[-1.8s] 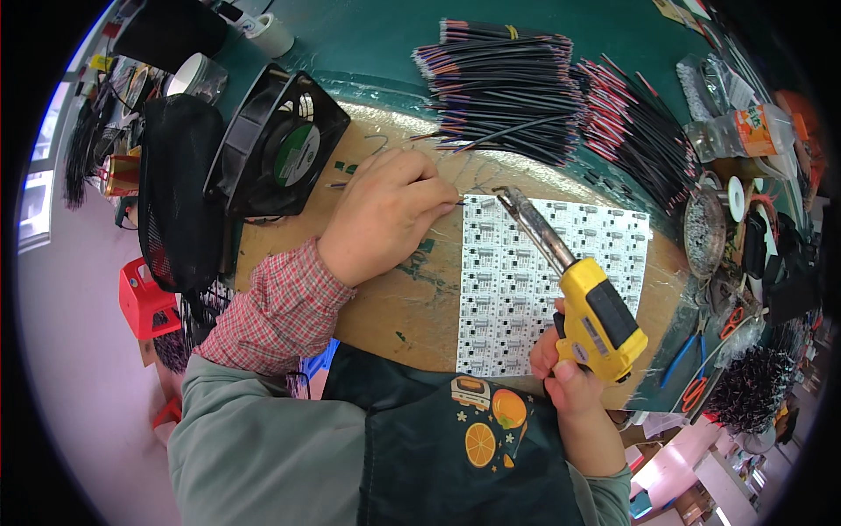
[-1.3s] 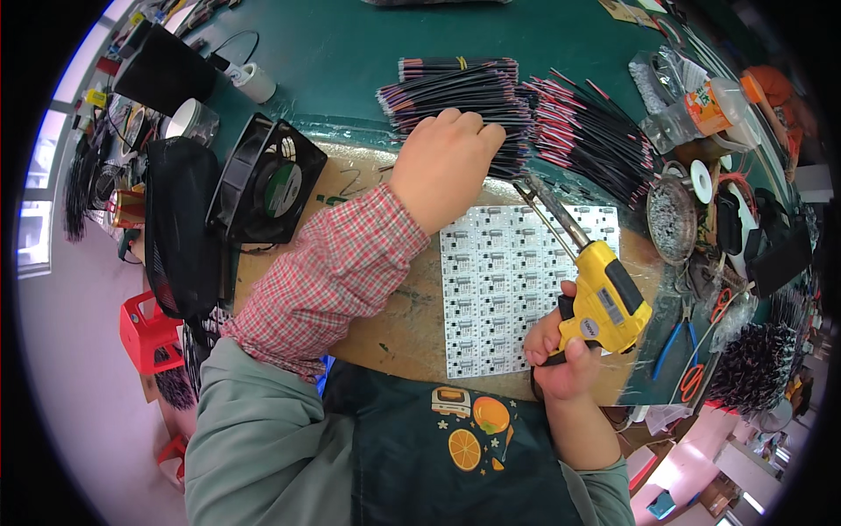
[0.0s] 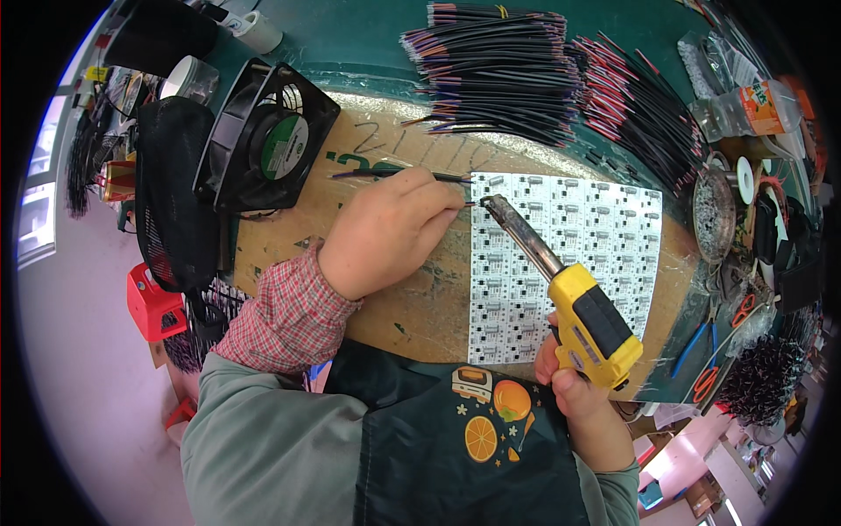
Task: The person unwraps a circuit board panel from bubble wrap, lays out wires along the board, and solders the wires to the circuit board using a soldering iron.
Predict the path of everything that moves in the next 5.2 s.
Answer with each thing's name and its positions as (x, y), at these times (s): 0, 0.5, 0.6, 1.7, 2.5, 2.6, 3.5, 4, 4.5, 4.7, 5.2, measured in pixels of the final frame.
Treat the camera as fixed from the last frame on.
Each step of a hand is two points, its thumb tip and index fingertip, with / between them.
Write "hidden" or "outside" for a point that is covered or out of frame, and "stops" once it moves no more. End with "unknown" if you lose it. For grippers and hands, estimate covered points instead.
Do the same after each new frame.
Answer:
yellow soldering gun: (578, 302) (574, 302) (574, 302) (579, 308) (625, 299) (625, 299) (630, 297) (620, 304) (640, 308) stops
bunch of black wires with purple ends: hidden hidden hidden hidden hidden hidden hidden (479, 148) (521, 89) (536, 68) (415, 82)
right hand: (544, 384)/(549, 314) (541, 377)/(545, 325) (543, 380)/(546, 323) (544, 385)/(547, 317) (593, 372)/(584, 298) (589, 368)/(584, 295) (595, 370)/(588, 293) (583, 378)/(579, 301) (596, 376)/(596, 301) stops

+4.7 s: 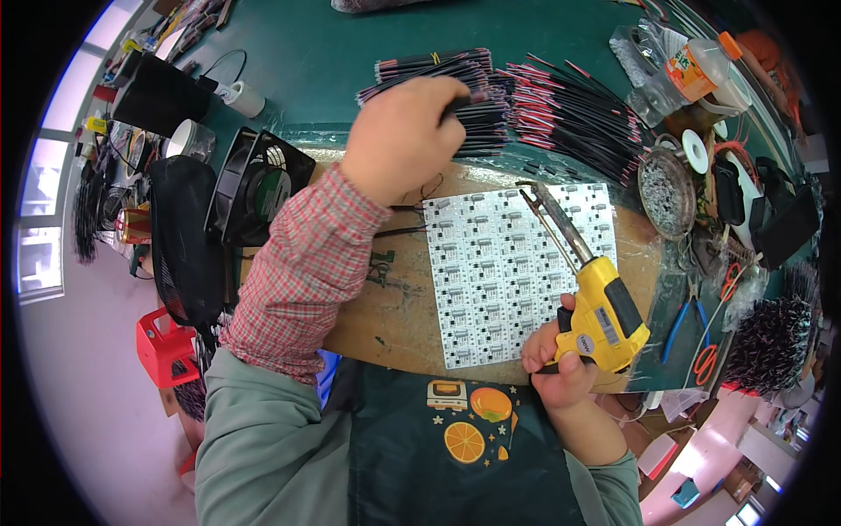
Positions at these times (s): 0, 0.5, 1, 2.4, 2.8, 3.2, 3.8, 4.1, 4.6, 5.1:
yellow soldering gun: (601, 292) (596, 291) (591, 291) (535, 332) (535, 327) (534, 327) (543, 334) (538, 332) (549, 335) (558, 348)
bunch of black wires with purple ends: (460, 103) (357, 136) (364, 150) (387, 269) (386, 267) (385, 267) (387, 263) (387, 263) (387, 264) (390, 288)
left hand: (452, 120)/(452, 102) (357, 106)/(353, 81) (370, 114)/(381, 105) (397, 270)/(420, 249) (394, 272)/(422, 251) (395, 273)/(423, 249) (393, 265)/(419, 250) (395, 266)/(419, 252) (397, 266)/(419, 252) (390, 277)/(416, 254)
right hand: (566, 358)/(561, 293) (563, 361)/(558, 294) (559, 360)/(555, 294) (515, 391)/(515, 382) (505, 396)/(507, 344) (508, 390)/(508, 380) (513, 404)/(513, 343) (511, 402)/(511, 350) (517, 408)/(513, 341) (524, 421)/(522, 344)

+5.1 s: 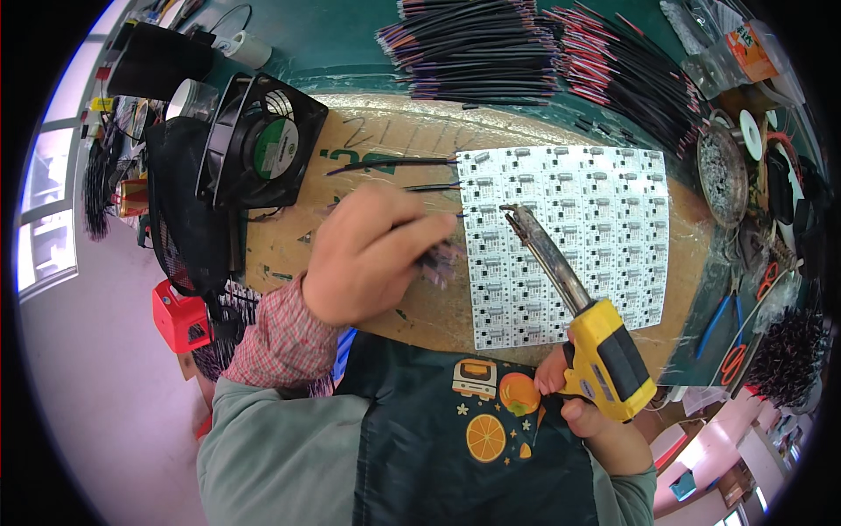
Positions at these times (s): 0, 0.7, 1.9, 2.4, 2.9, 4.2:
yellow soldering gun: (601, 337) (580, 346) (582, 346) (575, 349) (600, 342) (587, 338)
left hand: (415, 243)/(448, 217) (425, 269)/(454, 240) (432, 258)/(449, 236) unknown
right hand: (557, 417)/(561, 326) (544, 408)/(549, 394) (545, 409)/(549, 396) (538, 407)/(546, 400) (556, 406)/(560, 393) (546, 410)/(554, 351)

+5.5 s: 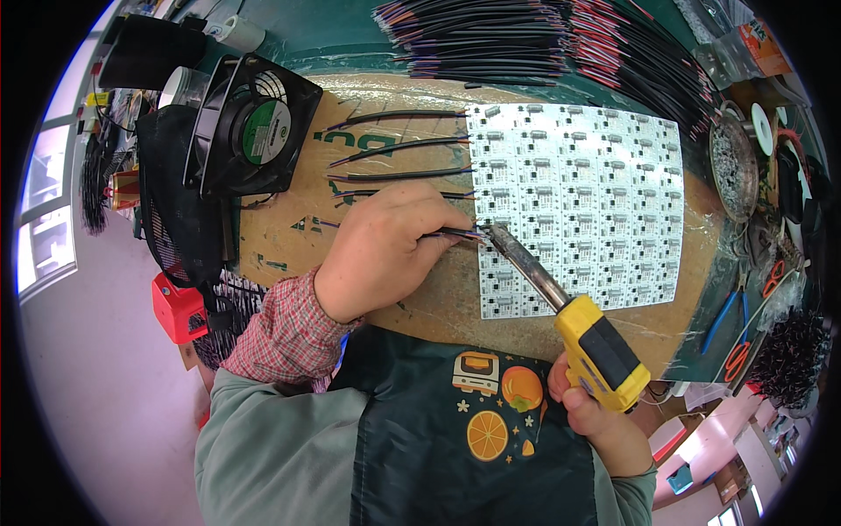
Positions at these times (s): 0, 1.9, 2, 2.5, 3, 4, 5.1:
yellow soldering gun: (587, 331) (590, 348) (589, 348) (596, 354) (592, 353) (589, 351) (600, 366)
bunch of black wires with purple ends: (414, 233) (408, 262) (408, 263) (408, 262) (408, 262) (408, 262) (400, 267)
left hand: (443, 240)/(456, 222) (437, 267)/(466, 246) (438, 269)/(466, 245) (439, 265)/(466, 246) (438, 268)/(463, 249) (439, 266)/(462, 250) (440, 288)/(465, 275)
right hand: (552, 398)/(557, 366) (550, 410)/(561, 402) (549, 408)/(560, 400) (555, 415)/(564, 404) (554, 414)/(565, 405) (553, 413)/(562, 402) (565, 424)/(572, 413)

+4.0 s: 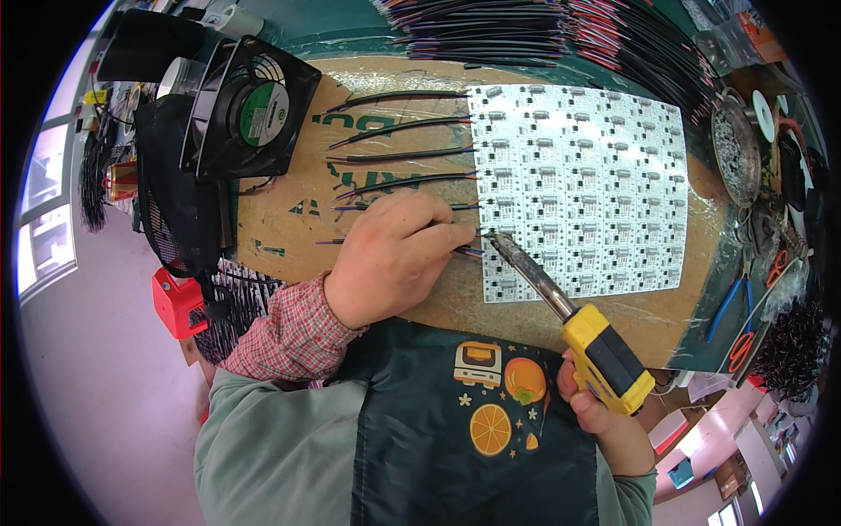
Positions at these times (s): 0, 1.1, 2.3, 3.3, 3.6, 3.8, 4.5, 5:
yellow soldering gun: (594, 338) (605, 354) (597, 357) (600, 360) (607, 364) (610, 372) (592, 375) (587, 372)
bunch of black wires with purple ends: (407, 245) (399, 250) (397, 253) (395, 254) (399, 256) (400, 260) (390, 257) (388, 257)
left hand: (440, 249)/(463, 232) (440, 272)/(466, 257) (442, 272)/(468, 251) (445, 275)/(464, 259) (451, 282)/(466, 262) (448, 289)/(464, 266) (457, 296)/(467, 285) (458, 293)/(467, 283)
right hand: (557, 402)/(567, 391) (570, 413)/(577, 402) (566, 416)/(574, 407) (567, 418)/(576, 408) (573, 420)/(578, 408) (578, 424)/(582, 407) (565, 430)/(564, 385) (564, 432)/(556, 381)

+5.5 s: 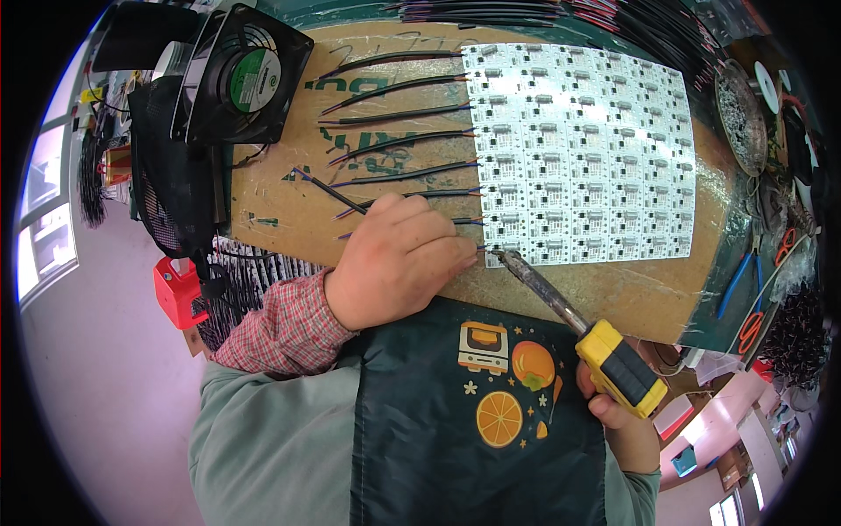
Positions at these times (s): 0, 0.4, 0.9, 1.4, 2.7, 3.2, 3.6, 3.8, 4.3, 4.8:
yellow soldering gun: (606, 350) (601, 350) (657, 335) (716, 273) (731, 273) (733, 274) (734, 275) (735, 275) (713, 232) (641, 178)
bunch of black wires with purple ends: (384, 221) (384, 221) (381, 218) (335, 219) hidden hidden hidden hidden hidden hidden
bunch of black wires with red ends: hidden hidden hidden hidden (660, 10) outside outside outside (410, 77) (406, 87)
left hand: (458, 263)/(469, 248) (457, 265)/(470, 251) (453, 266)/(466, 250) (308, 236)/(317, 215) (648, 29)/(643, 11) (685, 6)/outside outside outside (429, 84)/(475, 61) (434, 94)/(471, 66)
right hand: (584, 406)/(580, 383) (576, 405)/(568, 366) (634, 403)/(617, 330) (698, 348)/(673, 261) (709, 329)/(694, 256) unknown

